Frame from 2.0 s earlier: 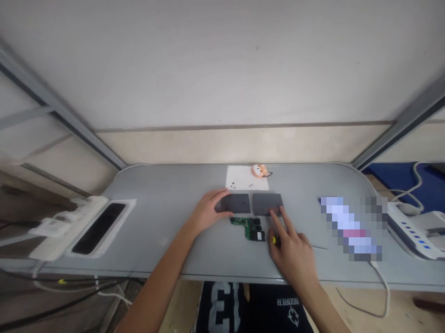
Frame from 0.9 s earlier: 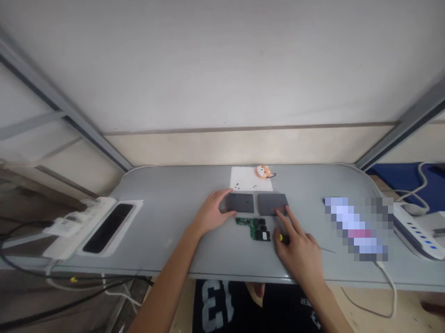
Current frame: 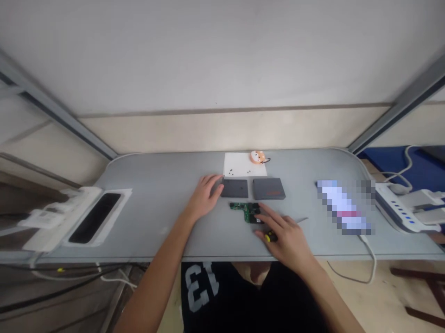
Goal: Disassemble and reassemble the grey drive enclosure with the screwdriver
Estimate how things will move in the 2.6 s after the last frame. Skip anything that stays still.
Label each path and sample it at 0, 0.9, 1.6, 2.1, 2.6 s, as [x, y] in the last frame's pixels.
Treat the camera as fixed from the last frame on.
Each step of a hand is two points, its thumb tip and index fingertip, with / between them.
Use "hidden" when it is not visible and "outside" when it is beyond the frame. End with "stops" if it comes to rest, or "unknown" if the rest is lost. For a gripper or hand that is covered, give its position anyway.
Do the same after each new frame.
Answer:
black and yellow screwdriver: [281, 231] [275, 232] [258, 193] [260, 193] [269, 161]
green circuit board: [248, 211] [246, 221] [236, 188] [237, 190] [240, 193]
left hand: [222, 186]/[225, 177] [222, 188]/[225, 179] [222, 190]/[226, 181] [217, 186]/[223, 181] [246, 204]/[249, 183]
right hand: [259, 229]/[256, 217] [256, 232]/[253, 223] [241, 195]/[239, 190] [244, 193]/[241, 190] [283, 144]/[266, 156]

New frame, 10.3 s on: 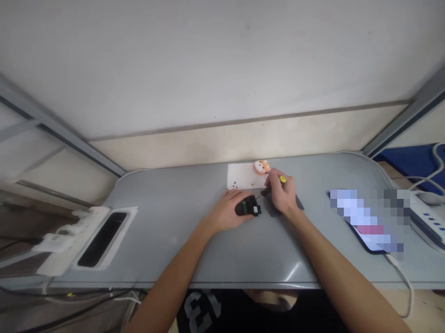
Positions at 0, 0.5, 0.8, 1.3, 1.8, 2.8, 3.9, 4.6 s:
black and yellow screwdriver: [268, 190] [272, 187] [276, 187] [275, 188] [275, 188] [276, 185] [268, 191] [265, 187]
left hand: [252, 218]/[256, 196] [253, 218]/[256, 196] [253, 217]/[257, 195] [248, 205]/[249, 199] [248, 204]/[248, 206] [250, 207]/[251, 200] [253, 215]/[256, 198] [253, 216]/[256, 199]
right hand: [271, 170]/[269, 187] [277, 169]/[272, 186] [280, 168]/[275, 185] [281, 169]/[275, 185] [283, 168]/[276, 185] [284, 164]/[277, 182] [269, 171]/[269, 188] [263, 171]/[265, 185]

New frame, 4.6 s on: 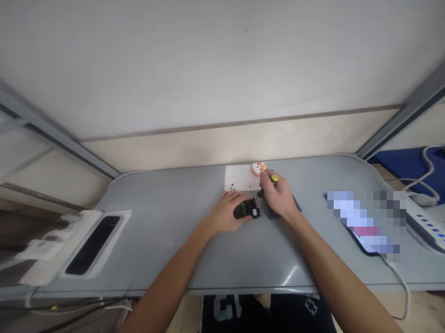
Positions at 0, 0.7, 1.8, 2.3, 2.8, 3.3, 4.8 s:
left hand: [251, 218]/[254, 202] [251, 217]/[249, 210] stops
right hand: [261, 173]/[263, 187] [260, 174]/[264, 181] [265, 169]/[270, 177] [265, 171]/[267, 179] [263, 170]/[269, 179] [266, 169]/[266, 179] [268, 167]/[270, 177]

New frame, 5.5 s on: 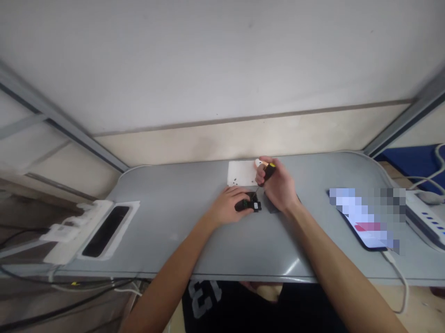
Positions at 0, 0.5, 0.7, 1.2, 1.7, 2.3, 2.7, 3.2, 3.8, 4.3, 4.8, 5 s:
black and yellow screwdriver: [266, 176] [268, 175] [269, 179] [269, 181] [269, 177] [264, 177] [273, 167] [274, 167] [263, 173] [262, 174] [258, 176] [257, 177]
left hand: [253, 211]/[250, 204] [254, 208]/[252, 201] [253, 208]/[252, 200] [254, 209]/[251, 201] [253, 209]/[252, 201] [253, 208]/[252, 200] [235, 188]/[235, 192] [233, 188]/[227, 201] [238, 189]/[239, 190] [236, 190]/[237, 191] [231, 191]/[237, 189] [229, 192]/[237, 193]
right hand: [275, 159]/[264, 166] [277, 159]/[264, 167] [271, 161]/[273, 171] [273, 161]/[269, 171] [277, 158]/[268, 168] [267, 162]/[262, 171] [283, 155]/[277, 163] [284, 155]/[278, 163] [279, 157]/[270, 169] [276, 158]/[267, 168] [268, 162]/[263, 170] [265, 164]/[260, 169]

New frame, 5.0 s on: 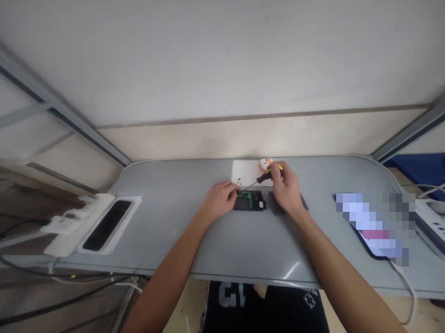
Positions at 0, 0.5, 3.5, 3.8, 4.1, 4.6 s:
black and yellow screwdriver: [264, 178] [260, 179] [254, 176] [254, 179] [257, 178] [251, 179]
right hand: [273, 164]/[267, 169] [268, 167]/[263, 172] [256, 163]/[253, 169] [249, 168]/[254, 175] stops

